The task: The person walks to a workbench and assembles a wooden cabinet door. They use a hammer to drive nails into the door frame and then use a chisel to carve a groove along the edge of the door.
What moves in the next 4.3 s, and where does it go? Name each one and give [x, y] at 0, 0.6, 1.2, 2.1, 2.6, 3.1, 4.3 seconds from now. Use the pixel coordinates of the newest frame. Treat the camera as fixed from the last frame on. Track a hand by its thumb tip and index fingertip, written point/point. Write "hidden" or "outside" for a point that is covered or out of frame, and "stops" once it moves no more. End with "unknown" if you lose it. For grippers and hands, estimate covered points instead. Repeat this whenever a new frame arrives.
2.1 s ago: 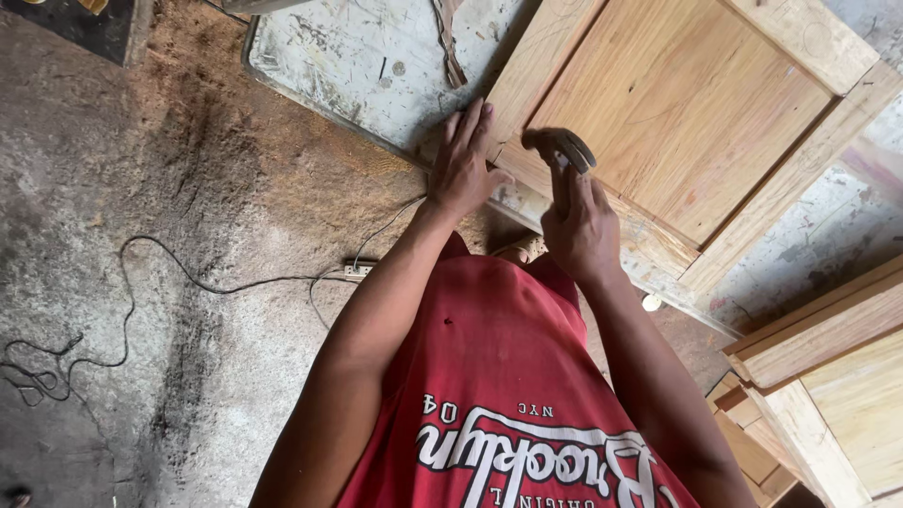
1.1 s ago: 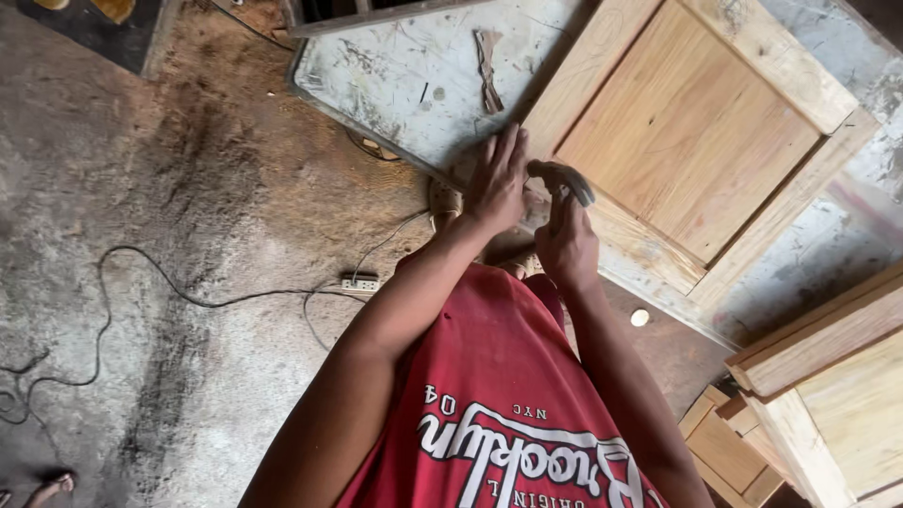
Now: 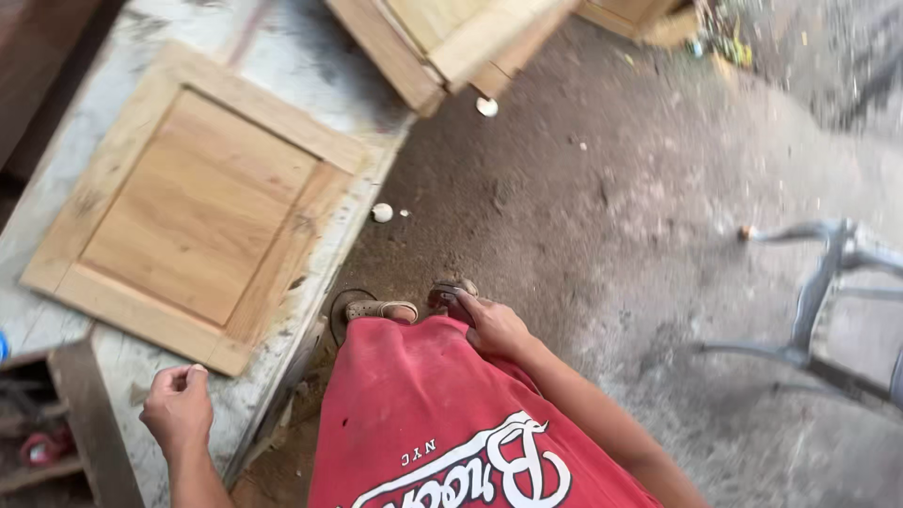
claw hammer with brown handle: [463, 305] [527, 319] [458, 269] [355, 157] [369, 158] [461, 282] [510, 338]
small nail: [198, 368] [308, 169] [330, 157] [328, 157] hidden hidden hidden
left hand: [197, 372]/[192, 377] [310, 168]/[307, 163] [327, 153]/[324, 149] [331, 161]/[320, 144] [326, 154]/[303, 120] [334, 192]/[294, 111] [326, 208]/[337, 128]
right hand: [470, 332]/[461, 293] [520, 341]/[531, 302] [450, 285]/[459, 245] [354, 181]/[355, 143] [373, 182]/[368, 136] [455, 299]/[467, 266] [502, 354]/[526, 326]

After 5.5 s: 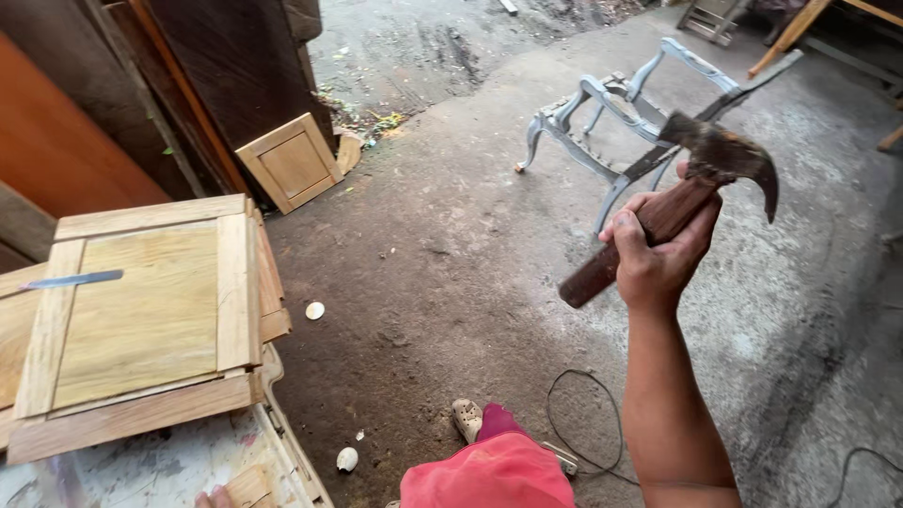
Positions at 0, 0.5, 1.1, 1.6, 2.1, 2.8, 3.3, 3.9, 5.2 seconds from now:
claw hammer with brown handle: [674, 206] [513, 386] [471, 403] [334, 457] [245, 479] [207, 502] [226, 507] [216, 420] [122, 342]
right hand: [625, 225]/[669, 189] [507, 401]/[510, 367] [469, 418]/[458, 376] [351, 466]/[328, 434] [275, 480]/[240, 465] [239, 499]/[191, 503] [252, 499]/outside [239, 427]/[232, 416] unknown

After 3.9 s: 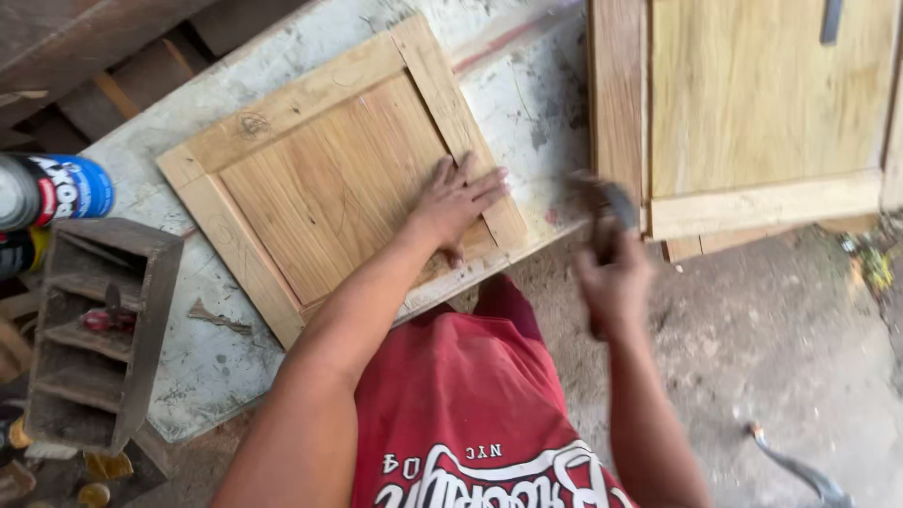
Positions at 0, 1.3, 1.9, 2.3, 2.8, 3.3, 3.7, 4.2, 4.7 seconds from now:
claw hammer with brown handle: [605, 233] [684, 126] stops
flat metal blade (chisel): [832, 20] hidden outside outside outside outside [438, 51] [431, 10] [445, 19]
left hand: [454, 266]/[508, 185] [408, 413]/[390, 408] [383, 332]/[352, 314] [358, 178]/[312, 172] [355, 170]/[309, 165] [359, 175]/[314, 169] stops

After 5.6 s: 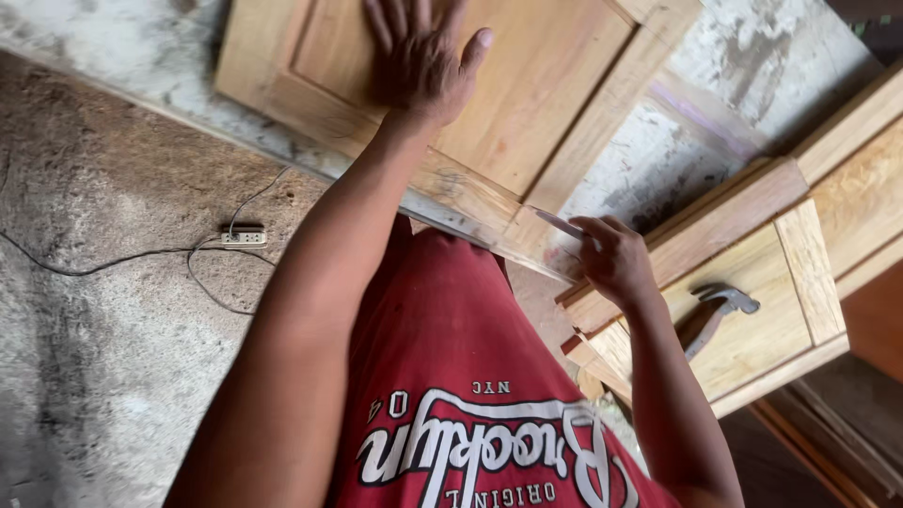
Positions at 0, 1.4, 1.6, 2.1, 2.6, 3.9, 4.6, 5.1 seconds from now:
flat metal blade (chisel): [559, 224] [475, 159] [467, 175] [468, 176] [432, 152] [290, 110] [257, 146] [271, 138]
left hand: [479, 37]/outside [306, 126]/[239, 128] [307, 130]/[241, 121] [309, 129]/[242, 120] [299, 123]/[230, 113] [324, 124]/[233, 129] [208, 173]/[211, 149] [187, 98]/[114, 47]
right hand: [585, 235]/[572, 220] [511, 148]/[489, 139] [497, 184]/[485, 175] [497, 177]/[477, 163] [477, 171]/[457, 150] [325, 112]/[310, 105] [306, 154]/[279, 137] [312, 192]/[287, 147]

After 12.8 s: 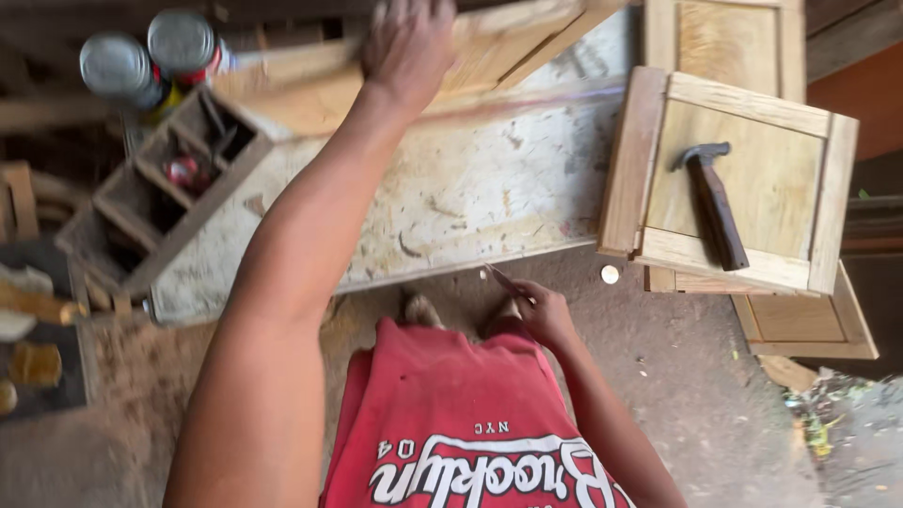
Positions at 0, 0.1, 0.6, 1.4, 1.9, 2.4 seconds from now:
wooden cabinet door with pencil marks: [423, 63] [437, 80] [485, 140] [464, 122] [465, 128] [465, 147]
flat metal blade (chisel): [506, 284] [529, 285] [594, 204] [506, 116] [522, 114] [508, 147]
left hand: [460, 62]/[444, 26] [463, 78]/[445, 43] [489, 147]/[467, 105] [453, 121]/[423, 74] [453, 133]/[425, 91] [452, 149]/[429, 112]
right hand: [518, 297]/[515, 281] [539, 302]/[540, 285] [602, 239]/[601, 216] [515, 177]/[513, 136] [526, 157]/[539, 130] [533, 179]/[539, 153]

